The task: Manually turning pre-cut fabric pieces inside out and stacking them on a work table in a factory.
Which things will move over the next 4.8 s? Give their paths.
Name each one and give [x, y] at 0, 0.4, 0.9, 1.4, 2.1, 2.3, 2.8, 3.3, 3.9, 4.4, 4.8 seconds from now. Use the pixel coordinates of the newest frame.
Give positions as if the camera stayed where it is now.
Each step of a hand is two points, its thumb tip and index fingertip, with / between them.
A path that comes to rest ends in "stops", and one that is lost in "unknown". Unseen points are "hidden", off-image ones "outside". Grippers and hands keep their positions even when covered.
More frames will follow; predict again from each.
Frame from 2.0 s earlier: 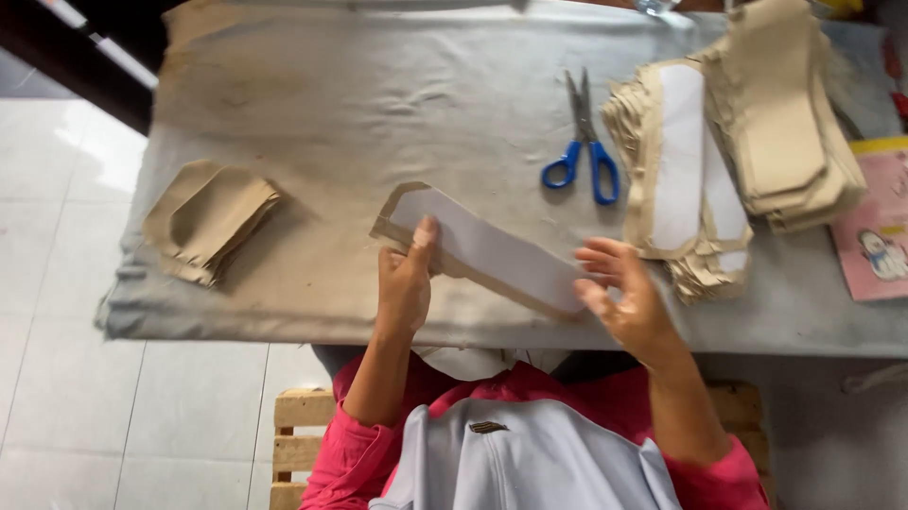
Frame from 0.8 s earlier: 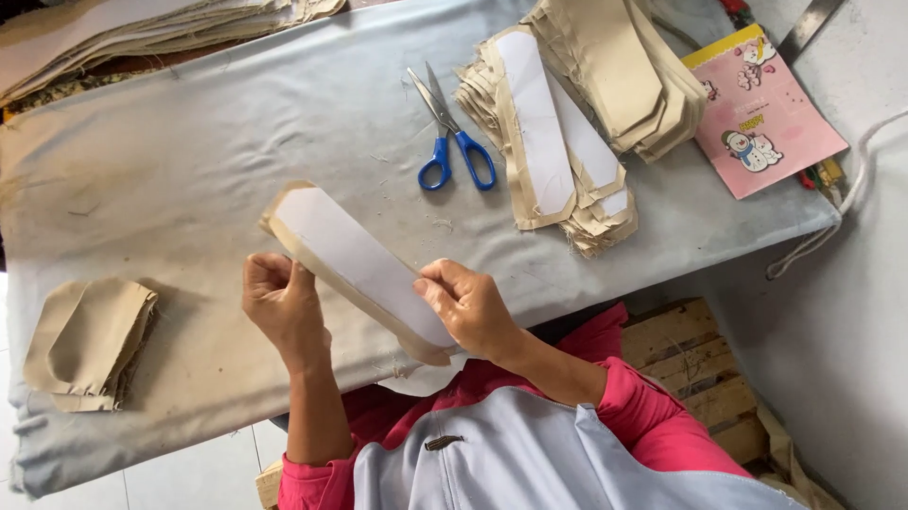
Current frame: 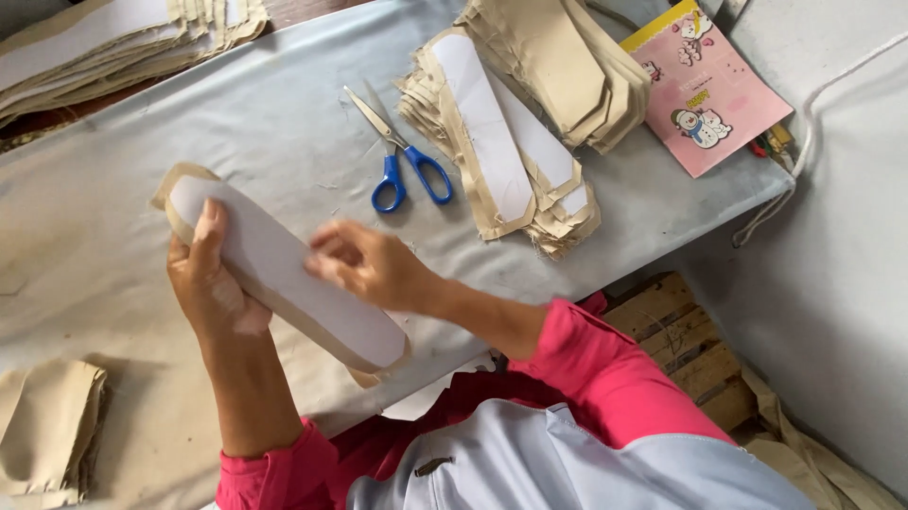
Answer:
beige fabric piece with white lining: [284, 272] [300, 230] [293, 225] [308, 223] [300, 211] [304, 218] [314, 222] [324, 227] [321, 223] [319, 207] [320, 214]
stack of long beige fabric pieces: [560, 68] [560, 68] [560, 68] [560, 68] [560, 68] [560, 68] [560, 68] [549, 45] [552, 62] [271, 39] outside
left hand: [212, 204]/[215, 203] [250, 144]/[241, 144] [235, 138]/[241, 145] [261, 171]/[257, 167] [234, 157]/[227, 156] [231, 176]/[225, 169] [248, 182]/[242, 175] [256, 185]/[249, 177] [255, 186]/[247, 179] [252, 171]/[238, 159] [257, 173]/[248, 162]
right hand: [315, 262]/[309, 244] [255, 132]/[260, 134] [238, 124]/[233, 139] [253, 153]/[259, 159] [276, 147]/[268, 135] [264, 156]/[259, 141] outside [537, 47]/[573, 22] [540, 85]/[557, 42] [215, 51]/[204, 38] outside

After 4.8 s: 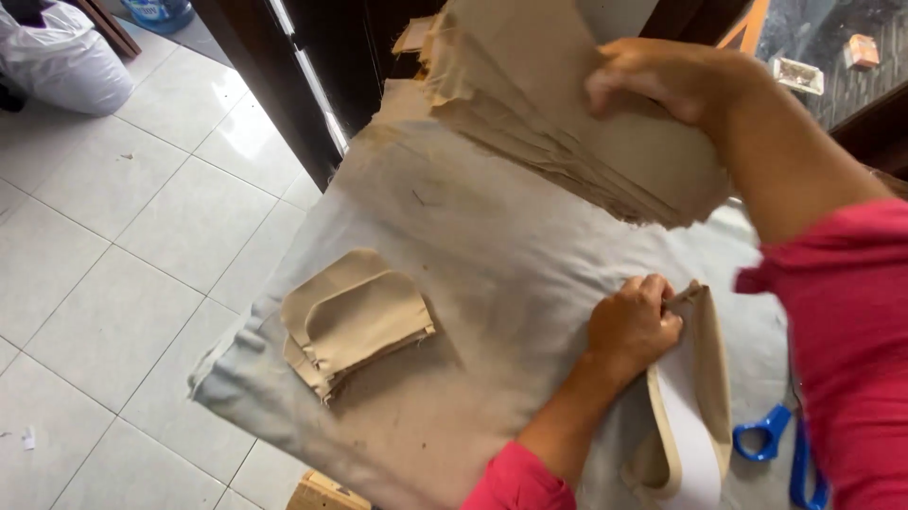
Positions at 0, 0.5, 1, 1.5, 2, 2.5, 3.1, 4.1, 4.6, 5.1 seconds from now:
beige fabric piece with white lining: [687, 404] [679, 400] [719, 420] [675, 382] [691, 401] [692, 405] [685, 405] [690, 233] [653, 286] [886, 347]
stack of long beige fabric pieces: [567, 113] [511, 143] stops
blue-handled scissors: [783, 418] [783, 418] [783, 418] [784, 406] [860, 331] [874, 336] stops
left hand: [669, 318]/[666, 300] [665, 307]/[673, 292] [726, 320]/[749, 305] [664, 275]/[674, 255] [695, 292]/[699, 263] [689, 284]/[680, 268] [711, 324]/[711, 292] [730, 342]/[728, 308] [732, 328]/[732, 301] [713, 322]/[698, 289]
right hand: [596, 113]/[572, 119] [616, 127]/[601, 87] [777, 325]/[755, 317] [769, 376]/[800, 365] [826, 312]/[867, 303] [704, 365]/[714, 343] [698, 355]/[696, 354] [783, 328]/[804, 330] [788, 335]/[804, 333] outside

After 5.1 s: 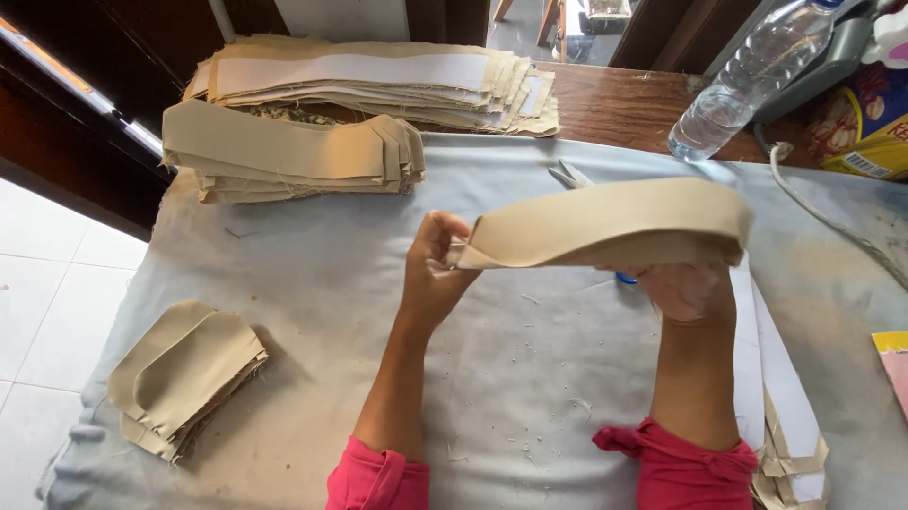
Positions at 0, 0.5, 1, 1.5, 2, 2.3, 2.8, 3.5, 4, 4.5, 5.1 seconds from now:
beige fabric piece with white lining: [603, 227] [518, 352] [495, 354] [531, 342] [506, 331] [503, 327] [492, 328] [499, 329] [490, 326] [490, 313] [495, 324]
left hand: [491, 255]/[469, 230] [477, 253]/[471, 244] [499, 273]/[498, 246] [500, 278]/[507, 237] [486, 249]/[473, 228] [473, 240]/[451, 233] [466, 227]/[453, 229] [473, 239]/[495, 256] [482, 240]/[494, 234] [463, 243]/[470, 234] [478, 241]/[483, 253]
right hand: [659, 217]/[614, 191] [494, 309]/[498, 263] [502, 261]/[510, 270] [551, 247]/[554, 239] [508, 243]/[498, 253] [512, 229]/[507, 257] [492, 245]/[477, 268] [499, 245]/[501, 254] [509, 213]/[474, 250] [508, 252]/[492, 253] [502, 247]/[493, 252]

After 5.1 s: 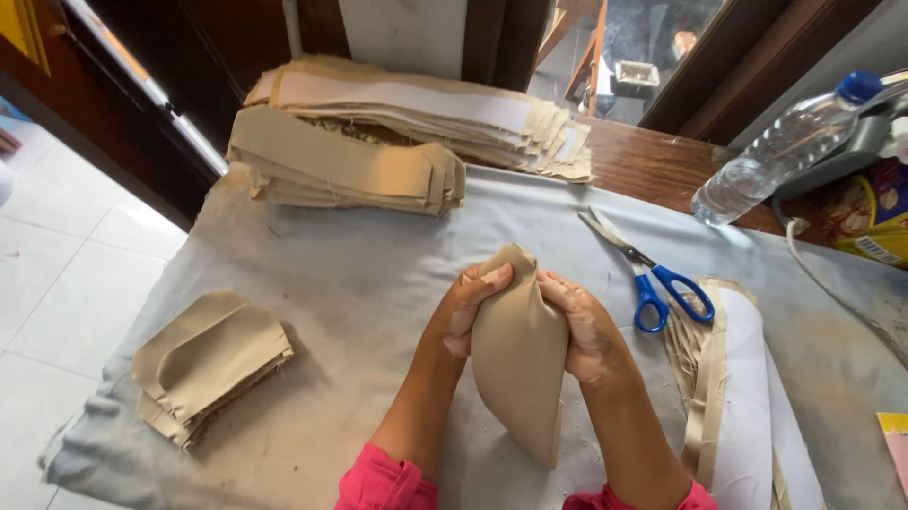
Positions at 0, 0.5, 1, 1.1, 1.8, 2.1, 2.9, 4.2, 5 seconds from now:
beige fabric piece with white lining: [519, 351] [526, 354] [530, 358] [538, 366] [560, 364] [558, 377] [508, 275] [543, 277] [498, 271]
left hand: [515, 270]/[518, 281] [520, 270]/[532, 274] [530, 279]/[533, 279] [532, 282]/[536, 278] [511, 262]/[523, 270] [534, 270]/[533, 265] [385, 236]/[394, 252] [433, 246]/[443, 236] [376, 232]/[388, 223]
right hand: [533, 279]/[522, 283] [538, 275]/[543, 291] [543, 281]/[556, 289] [543, 284]/[553, 288] [566, 269]/[563, 260] [550, 288]/[542, 286] [602, 270]/[600, 274] [665, 268]/[666, 253] [623, 284]/[607, 269]

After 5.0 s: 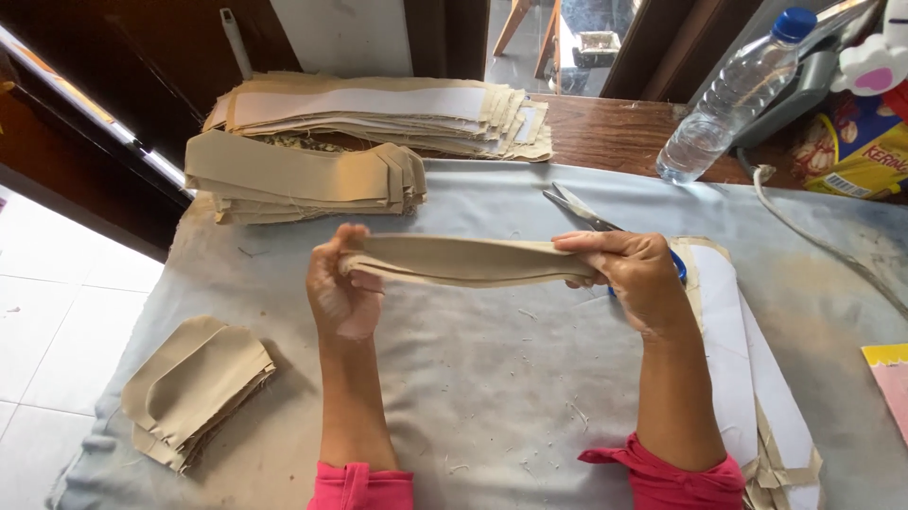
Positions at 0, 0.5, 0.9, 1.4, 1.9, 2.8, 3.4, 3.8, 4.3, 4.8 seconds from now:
beige fabric piece with white lining: [468, 259] [499, 250] [521, 234] [502, 242] [437, 171] [301, 162] stops
beige fabric piece with white lining: [725, 361] [725, 361] [725, 361] [725, 361] [725, 361] [698, 358] [519, 275] [468, 291] [521, 325] [507, 341]
left hand: [339, 238]/[350, 228] [384, 241]/[378, 223] [392, 239]/[393, 225] [394, 243]/[396, 232] [343, 233]/[363, 212] [438, 240]/[451, 231] [483, 271]/[515, 280] [444, 230]/[446, 224] [515, 268]/[509, 262] [484, 251]/[487, 259]
right hand: [584, 256]/[565, 243] [598, 232]/[593, 217] [627, 232]/[619, 212] [598, 250]/[599, 221] [541, 216]/[539, 192] [676, 328]/[722, 298] [568, 245]/[544, 208] [481, 263]/[475, 233] [516, 233]/[513, 221] [505, 239]/[496, 238]

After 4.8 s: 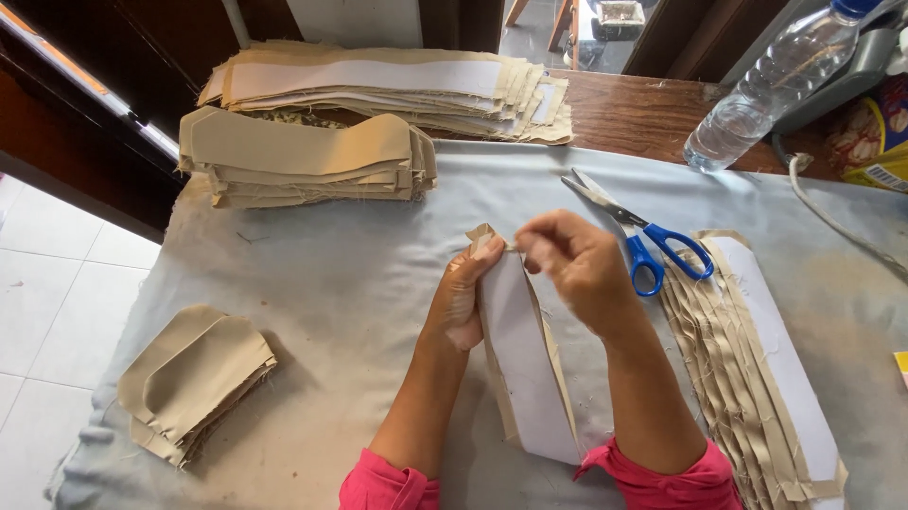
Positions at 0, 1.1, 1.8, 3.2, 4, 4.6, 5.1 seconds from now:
beige fabric piece with white lining: [525, 347] [525, 307] [528, 293] [560, 283] [535, 316] [528, 312] [523, 330]
left hand: [500, 245]/[502, 253] [487, 253]/[478, 251] [491, 242]/[478, 232] [503, 259]/[500, 220] [491, 243]/[501, 241] [494, 259]/[510, 245] [489, 269]/[504, 244]
right hand: [524, 234]/[515, 233] [512, 240]/[512, 243] [534, 244]/[526, 233] [576, 207]/[568, 190] [534, 224]/[526, 239] [544, 205]/[531, 227] [512, 226]/[507, 251]

